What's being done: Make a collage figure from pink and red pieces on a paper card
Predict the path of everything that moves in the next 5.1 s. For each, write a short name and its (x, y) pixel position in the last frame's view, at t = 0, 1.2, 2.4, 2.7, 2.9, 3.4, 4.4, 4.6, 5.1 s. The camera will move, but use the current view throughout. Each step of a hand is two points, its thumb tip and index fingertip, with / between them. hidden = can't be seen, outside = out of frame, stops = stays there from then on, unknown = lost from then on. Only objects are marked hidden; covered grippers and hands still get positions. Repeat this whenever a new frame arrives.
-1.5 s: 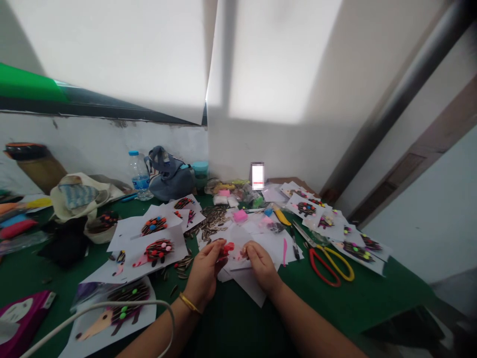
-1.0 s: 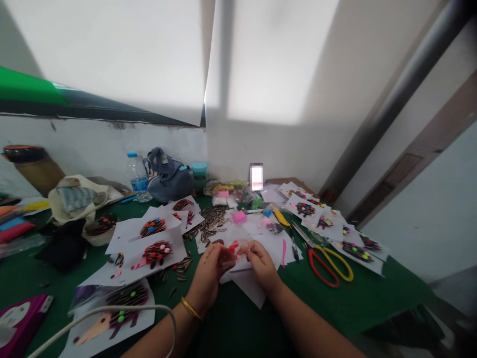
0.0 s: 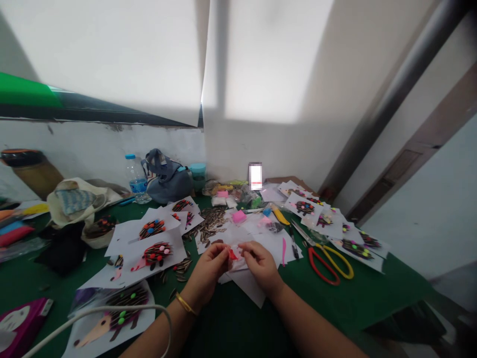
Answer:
red clay piece: (232, 256) (232, 257) (234, 252) (231, 257) (231, 259) (239, 250) (236, 257) (226, 250) (217, 250)
clear plastic wrapper: (237, 255) (234, 254) (237, 254) (235, 255) (235, 257) (240, 252) (243, 257) (243, 255) (301, 226)
left hand: (232, 249)/(230, 251) (234, 250)/(229, 248) (230, 256)/(230, 249) (229, 254)/(230, 258) (233, 258)/(233, 263) (227, 251)/(226, 259) (233, 256)/(233, 258) (223, 246)/(223, 239) (224, 244)/(222, 240)
right hand: (244, 253)/(238, 248) (239, 254)/(234, 260) (243, 251)/(237, 249) (240, 256)/(237, 246) (240, 257)/(236, 247) (251, 241)/(250, 247) (245, 245)/(244, 252) (247, 245)/(245, 250) (305, 227)/(305, 220)

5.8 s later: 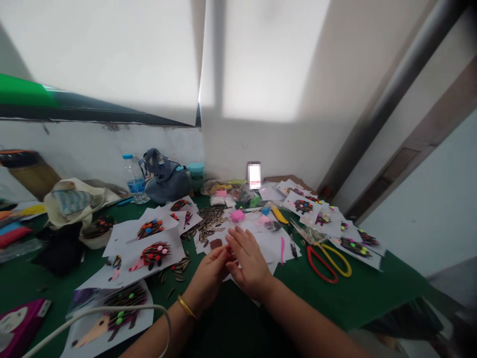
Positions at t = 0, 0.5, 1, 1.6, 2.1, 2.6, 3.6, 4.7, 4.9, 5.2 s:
red clay piece: (226, 252) (222, 256) (219, 260) (232, 252) hidden hidden hidden (237, 257) (235, 254) (237, 251)
white paper card with pink figure: (257, 246) (257, 246) (244, 251) (238, 241) stops
left hand: (230, 250)/(235, 247) (217, 245)/(233, 239) (222, 260)/(223, 256) (236, 256)/(238, 242) (230, 241)/(243, 233) (231, 245)/(242, 234) (220, 243)/(240, 235) (238, 259)/(240, 251) (234, 253)/(235, 254) (237, 256)/(238, 248)
right hand: (229, 262)/(225, 237) (196, 310)/(196, 256) (254, 244)/(246, 236) (236, 257)/(232, 233) (215, 277)/(213, 238) (207, 294)/(205, 246) (212, 305)/(205, 260) (237, 262)/(235, 255) (233, 266)/(233, 248) (238, 256)/(234, 251)

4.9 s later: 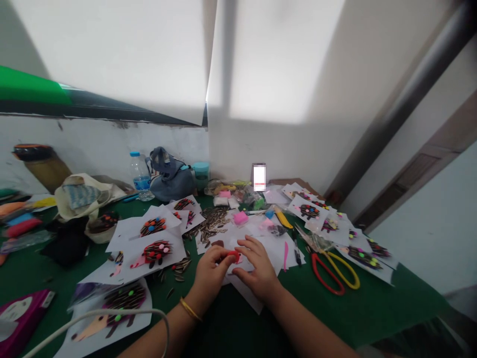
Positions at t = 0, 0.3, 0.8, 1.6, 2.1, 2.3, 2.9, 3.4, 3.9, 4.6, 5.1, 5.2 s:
right hand: (234, 270)/(234, 251) (239, 260)/(235, 254) (236, 266)/(233, 253) (239, 263)/(232, 258) (239, 263)/(232, 259) (236, 267)/(232, 260) (238, 265)/(232, 257) (237, 264)/(232, 258) (239, 262)/(233, 257) (239, 263)/(236, 265) (237, 264)/(234, 263) (234, 267)/(232, 260)

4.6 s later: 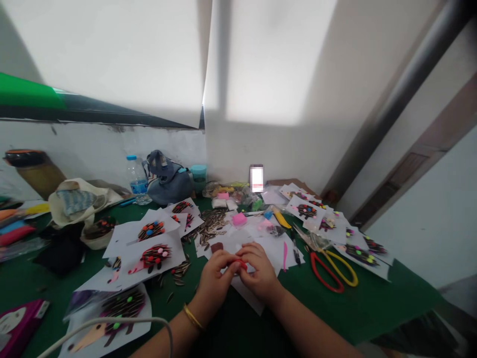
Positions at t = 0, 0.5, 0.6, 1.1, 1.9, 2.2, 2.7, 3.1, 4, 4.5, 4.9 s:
red clay piece: (241, 265) (239, 264) (237, 264) (235, 263) (235, 261) (238, 258) (239, 258) (239, 257) (231, 262) (235, 258) (242, 261)
left hand: (239, 262)/(240, 259) (238, 261)/(239, 261) (236, 259)/(237, 262) (235, 258)/(236, 261) (235, 256)/(237, 253) (238, 260)/(236, 250) (238, 262)/(238, 258) (238, 261)/(236, 249) (237, 259)/(237, 261) stops
right hand: (239, 265)/(237, 267) (237, 266)/(235, 265) (234, 269)/(233, 262) (240, 264)/(237, 265) (243, 261)/(238, 263) (247, 257)/(242, 260) (240, 261)/(239, 262) (241, 261)/(237, 260) (240, 264)/(236, 266) (244, 259)/(239, 260) (243, 259)/(240, 261)

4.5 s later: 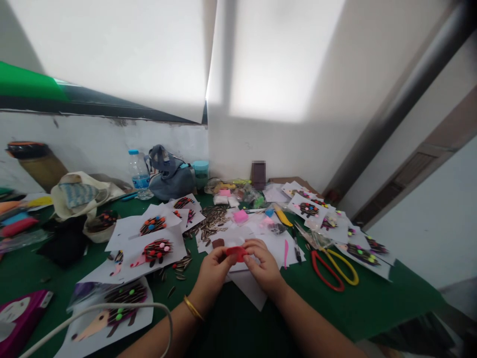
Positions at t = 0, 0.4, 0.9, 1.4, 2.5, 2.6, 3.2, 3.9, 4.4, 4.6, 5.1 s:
red clay piece: (236, 254) (243, 257) (238, 258) (240, 255) (253, 246) (252, 246) (251, 250) stops
left hand: (239, 254)/(237, 253) (239, 255)/(238, 256) (235, 249)/(234, 250) (240, 254)/(238, 259) (236, 255)/(236, 251) (236, 256)/(236, 251) (242, 272)/(246, 271) (243, 275)/(246, 275) (243, 274)/(246, 274) stops
right hand: (245, 255)/(241, 256) (245, 255)/(241, 257) (239, 261)/(236, 259) (244, 256)/(239, 256) (258, 244)/(256, 244) (258, 245)/(256, 245) (255, 247)/(252, 245) (253, 248)/(250, 248) (262, 245)/(255, 238) (260, 250)/(255, 241) (258, 246)/(250, 239)

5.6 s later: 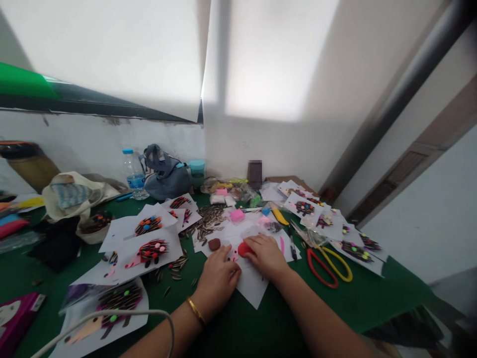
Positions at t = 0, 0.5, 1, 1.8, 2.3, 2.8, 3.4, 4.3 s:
right hand: (246, 252)/(242, 240) (245, 255)/(238, 244) (244, 252)/(244, 242) (244, 254)/(238, 246) (245, 254)/(238, 249) (244, 254)/(237, 248) (256, 249)/(247, 235) (245, 252)/(238, 245)

